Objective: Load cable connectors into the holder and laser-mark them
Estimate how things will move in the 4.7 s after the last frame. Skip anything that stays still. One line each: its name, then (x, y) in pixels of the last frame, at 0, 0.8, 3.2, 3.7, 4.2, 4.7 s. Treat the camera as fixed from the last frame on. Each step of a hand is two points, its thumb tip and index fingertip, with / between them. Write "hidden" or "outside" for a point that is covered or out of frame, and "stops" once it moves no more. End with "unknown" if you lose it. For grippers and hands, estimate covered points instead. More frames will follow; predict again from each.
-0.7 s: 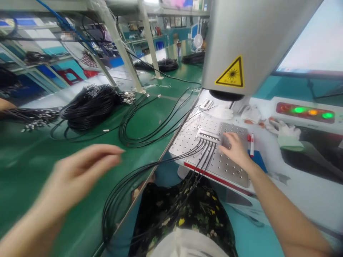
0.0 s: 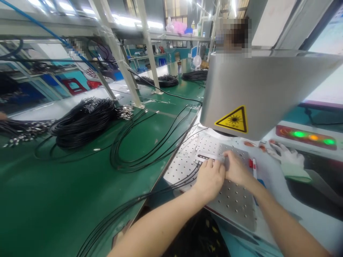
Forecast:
grooved metal holder base: (210, 160) (202, 163) (207, 164) stops
slotted metal holder cover: (210, 156) (202, 158) (208, 160) stops
bunch of black cables with connectors: (153, 194) (189, 188) (198, 187) stops
left hand: (219, 172)/(221, 169) (192, 158)/(193, 155) unknown
right hand: (224, 168)/(223, 158) (212, 171)/(210, 167) (265, 183)/(258, 179) (265, 183)/(258, 179) (264, 182)/(258, 178) (222, 173)/(224, 158)

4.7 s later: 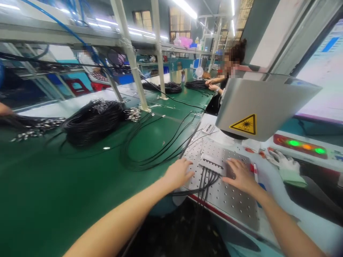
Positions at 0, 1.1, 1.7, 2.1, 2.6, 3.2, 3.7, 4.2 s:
grooved metal holder base: (212, 166) (89, 213) (95, 213) (102, 207) (110, 205) (109, 207) (110, 205) (113, 203)
slotted metal holder cover: (213, 162) (90, 208) (93, 206) (98, 176) (95, 177) stops
bunch of black cables with connectors: (200, 191) (9, 252) outside outside outside outside outside outside
left hand: (192, 171)/(191, 164) (96, 225)/(100, 219) (105, 233)/(103, 240) (101, 235)/(102, 241) (81, 223)/(84, 206) (86, 224)/(80, 224) (72, 224)/(61, 233) (94, 238)/(91, 233)
right hand: (225, 177)/(226, 162) (114, 211)/(105, 201) (106, 206)/(97, 209) (85, 166)/(89, 166) (120, 218)/(109, 181) (120, 220)/(101, 187) (122, 219)/(103, 185) (124, 217)/(109, 183)

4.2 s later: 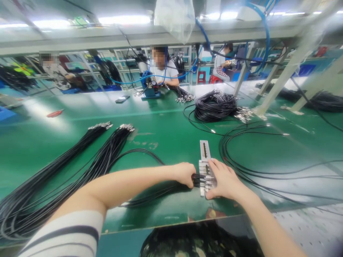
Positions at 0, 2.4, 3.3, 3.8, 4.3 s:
bunch of black cables with connectors: (153, 191) (69, 153) hidden hidden hidden
bunch of black cables with connectors: (228, 158) hidden (230, 153) (221, 167) (216, 188)
left hand: (191, 188)/(190, 183) (101, 130)/(92, 126) (224, 168)/(226, 159) (232, 125)/(237, 138) (266, 146)/(261, 151)

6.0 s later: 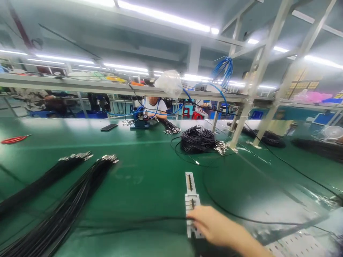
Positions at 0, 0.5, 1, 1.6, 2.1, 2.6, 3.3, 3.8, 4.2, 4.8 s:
bunch of black cables with connectors: (139, 223) (124, 183) (99, 185) (109, 179) (113, 179) (118, 179) (116, 181) stops
right hand: (196, 223)/(189, 224) (169, 225)/(167, 224) (207, 208)/(204, 203) (206, 202)/(201, 198) (202, 205)/(193, 202) (202, 204)/(193, 202) (210, 209)/(199, 202) (208, 211)/(194, 204) (205, 211)/(194, 205) (209, 211)/(196, 204)

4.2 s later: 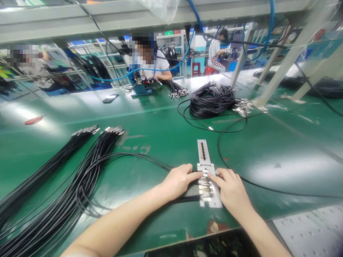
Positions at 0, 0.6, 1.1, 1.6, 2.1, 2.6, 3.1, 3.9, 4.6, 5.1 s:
left hand: (193, 175)/(200, 174) (192, 182)/(193, 180) (196, 179)/(194, 181) (194, 185)/(200, 180) (190, 173)/(191, 173) (191, 173)/(189, 176) (192, 176)/(199, 174) (187, 198)/(186, 196) (189, 183)/(191, 186) (189, 188)/(201, 184)
right hand: (221, 181)/(208, 175) (226, 182)/(211, 175) (224, 185)/(210, 180) (220, 183)/(209, 180) (220, 183)/(207, 175) (219, 182)/(207, 173) (222, 181)/(208, 175) (229, 184)/(214, 177) (227, 190)/(212, 184) (225, 190)/(210, 184)

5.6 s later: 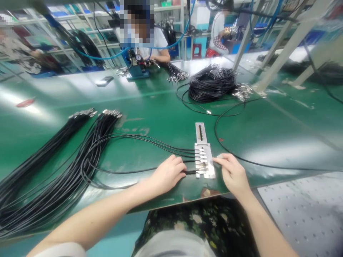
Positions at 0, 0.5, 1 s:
left hand: (186, 172)/(186, 172) (186, 162)/(188, 166) (187, 167)/(198, 164)
right hand: (226, 165)/(213, 160) (224, 166)/(210, 162) (219, 167)/(206, 165)

